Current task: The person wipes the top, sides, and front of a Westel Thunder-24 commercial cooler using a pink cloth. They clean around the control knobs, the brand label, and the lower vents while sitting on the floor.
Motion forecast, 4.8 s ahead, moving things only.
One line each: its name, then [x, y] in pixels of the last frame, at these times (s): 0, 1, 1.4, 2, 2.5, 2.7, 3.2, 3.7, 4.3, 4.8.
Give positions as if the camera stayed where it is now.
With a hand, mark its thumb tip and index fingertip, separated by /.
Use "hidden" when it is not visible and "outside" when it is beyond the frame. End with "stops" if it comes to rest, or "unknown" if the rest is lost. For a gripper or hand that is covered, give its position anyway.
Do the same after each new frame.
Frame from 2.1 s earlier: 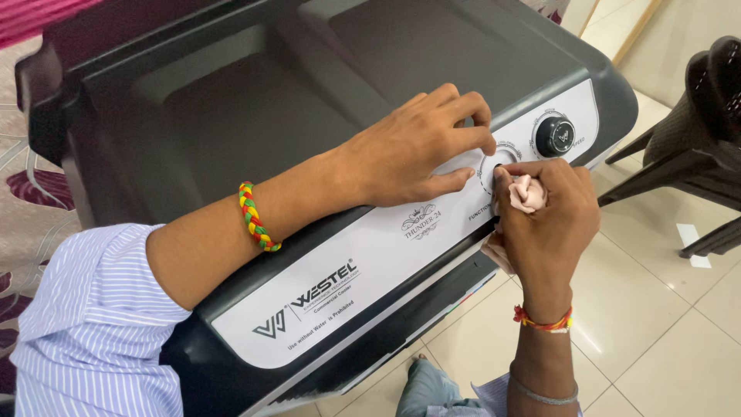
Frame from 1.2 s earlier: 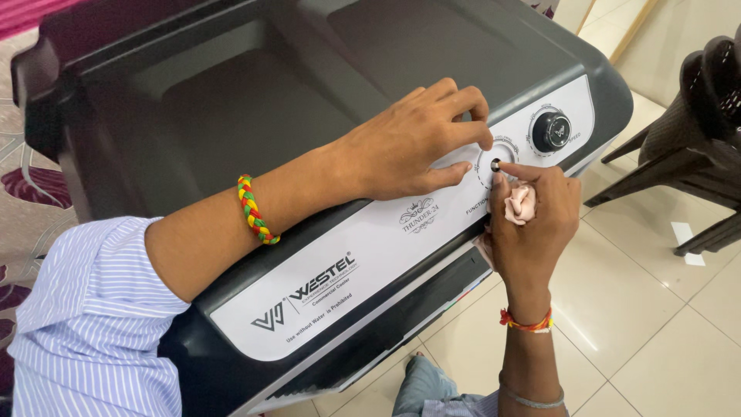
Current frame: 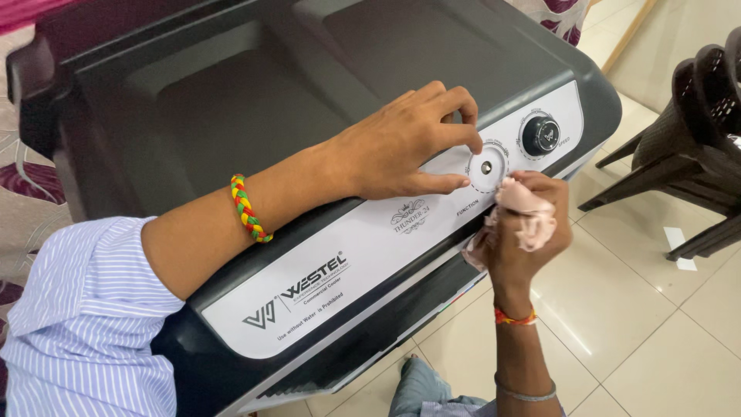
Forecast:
pink cloth: [521, 215] [489, 182] [510, 152] [415, 233] [562, 156] [574, 139] [557, 81] [509, 37] [453, 10] [437, 4]
left hand: [463, 189]/[472, 154] [451, 189]/[461, 165] [465, 163]/[489, 116] [470, 155]/[472, 116] [466, 173]/[473, 132] [470, 175]/[475, 134] [470, 180]/[473, 137] [464, 178]/[472, 133] [460, 163]/[449, 110] [460, 169]/[420, 122]
right hand: [506, 195]/[518, 187] [441, 211]/[497, 166] [502, 160]/[538, 129] [385, 246]/[408, 244] [570, 144]/[579, 140] [581, 108]/[588, 111] [540, 43]/[552, 34] [486, 31]/outside [432, 8]/outside outside

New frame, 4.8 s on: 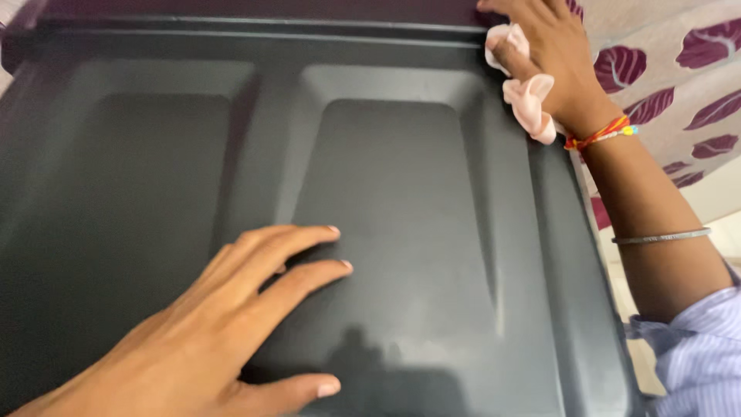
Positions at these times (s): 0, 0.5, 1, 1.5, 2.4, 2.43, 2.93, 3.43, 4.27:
pink cloth: [526, 90] [528, 72] [511, 175] [522, 223] [555, 203] [558, 222] [538, 171] [528, 198] [483, 198]
left hand: [324, 389]/[334, 275] [277, 339]/[243, 256] outside [707, 363]/[676, 347] [566, 275]/[559, 274] [564, 278]/[556, 277] [534, 308]/[521, 307] [513, 343]/[499, 338] [540, 264]/[524, 264]
right hand: [499, 49]/[489, 14] [523, 40]/[520, 22] [504, 156]/[500, 150] [526, 200]/[532, 186] [525, 161]/[534, 132] [521, 171]/[529, 143] [509, 171]/[515, 153] [515, 192]/[519, 182] [483, 179]/[481, 173]

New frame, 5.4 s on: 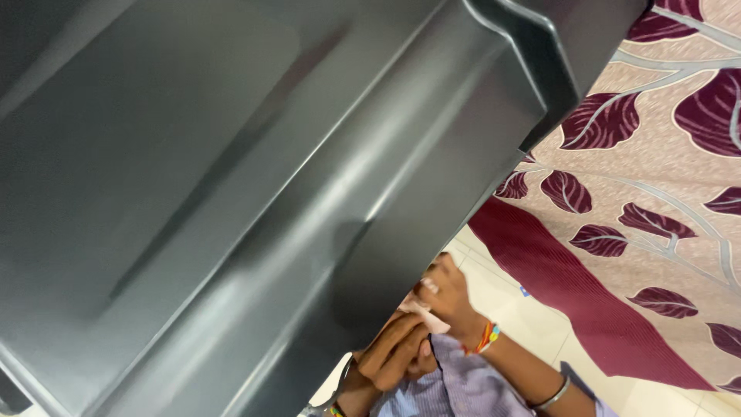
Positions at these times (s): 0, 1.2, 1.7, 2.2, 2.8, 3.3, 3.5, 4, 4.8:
pink cloth: [424, 310] [424, 321] [462, 259] [463, 241] [409, 305] [432, 266] [429, 270] [421, 279] [391, 309]
left hand: [420, 337]/[422, 322] [426, 340]/[418, 324] [425, 335]/[418, 325] [424, 331]/[418, 322] [420, 332]/[413, 324] [419, 329]/[410, 326] [419, 330]/[410, 324] stops
right hand: [411, 292]/[412, 281] [414, 286]/[412, 268] [442, 252]/[451, 234] [455, 227]/[461, 206] [411, 297]/[411, 279] [437, 248]/[439, 232] [402, 297]/[398, 283] [431, 265]/[425, 245] [397, 299]/[396, 287]

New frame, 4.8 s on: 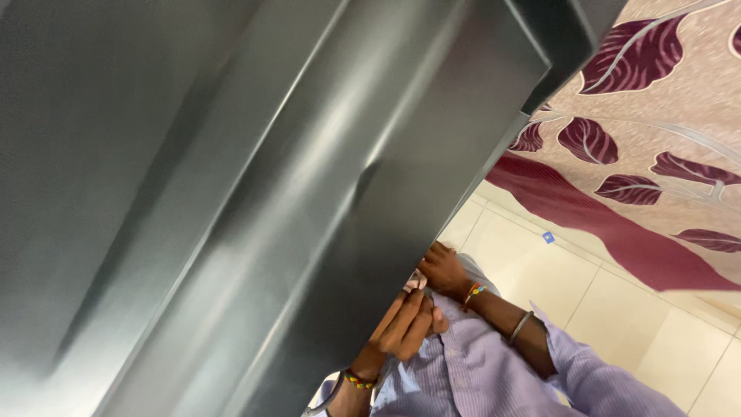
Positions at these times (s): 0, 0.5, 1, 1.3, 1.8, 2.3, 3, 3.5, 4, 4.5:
pink cloth: [415, 280] hidden hidden hidden hidden [364, 277] [371, 338] [363, 357] [346, 396] outside
left hand: [433, 307]/[421, 299] [427, 312]/[415, 301] [424, 309]/[412, 304] [421, 308]/[409, 304] [433, 309]/[427, 315] [401, 403]/[394, 412] outside outside outside outside
right hand: [420, 270]/[417, 258] [450, 200]/[460, 183] [413, 258]/[414, 239] [441, 203]/[456, 187] [420, 214]/[431, 199] [367, 269]/[373, 251] [371, 317]/[365, 323] [374, 287]/[362, 288] [352, 374]/[335, 350] outside

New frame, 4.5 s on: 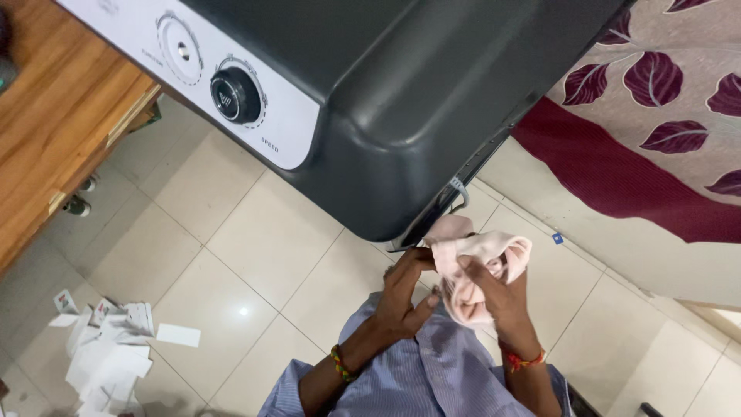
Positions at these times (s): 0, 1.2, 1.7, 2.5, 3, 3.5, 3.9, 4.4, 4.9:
pink cloth: [475, 269] [463, 241] [443, 235] [446, 257] [446, 257] [461, 279] [473, 288] [496, 310] [520, 312]
grey power cord with grommet: [459, 186] [448, 178] [438, 183] [422, 192] [433, 195] [438, 206] [448, 222] [477, 267] [505, 271]
left hand: [439, 288]/[438, 262] [448, 254]/[455, 237] [449, 251]/[445, 238] [392, 207]/[385, 197] [402, 204]/[383, 191] [396, 207]/[378, 193] stops
right hand: [470, 262]/[471, 247] [459, 202]/[451, 175] [458, 202]/[448, 185] [439, 204]/[428, 191] [451, 212]/[426, 195] [456, 230]/[434, 226] [476, 249]/[447, 239] [508, 289]/[480, 271] [519, 317]/[515, 300]

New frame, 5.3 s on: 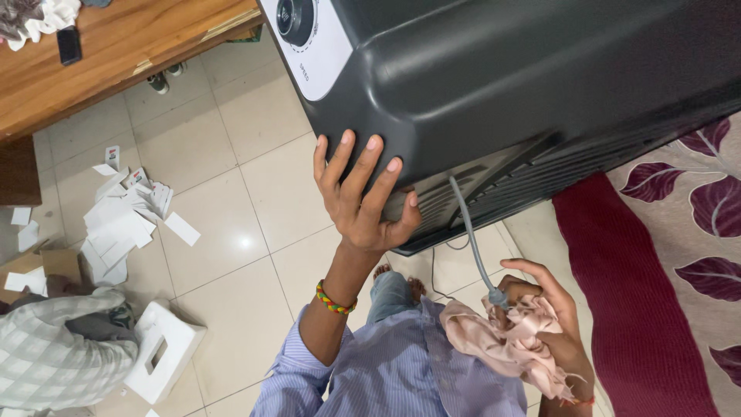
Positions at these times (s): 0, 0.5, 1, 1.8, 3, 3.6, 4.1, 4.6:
pink cloth: [505, 339] [476, 330] [459, 287] [447, 289] [438, 279] [441, 279] [442, 284] [441, 277]
grey power cord with grommet: [496, 294] [465, 281] [459, 221] [455, 207] [451, 200] stops
left hand: [411, 188]/[399, 163] [413, 190]/[403, 166] [411, 188]/[399, 165] [441, 218]/[428, 196] [439, 208]/[426, 202] [439, 210]/[422, 209] [439, 207]/[399, 225] [439, 205]/[398, 231]
right hand: [508, 324]/[502, 265] [476, 307]/[462, 271] [474, 251]/[485, 215] [476, 250]/[477, 237] [449, 226]/[444, 222] [451, 219]/[443, 224] [452, 216]/[439, 227] [451, 211]/[441, 230]

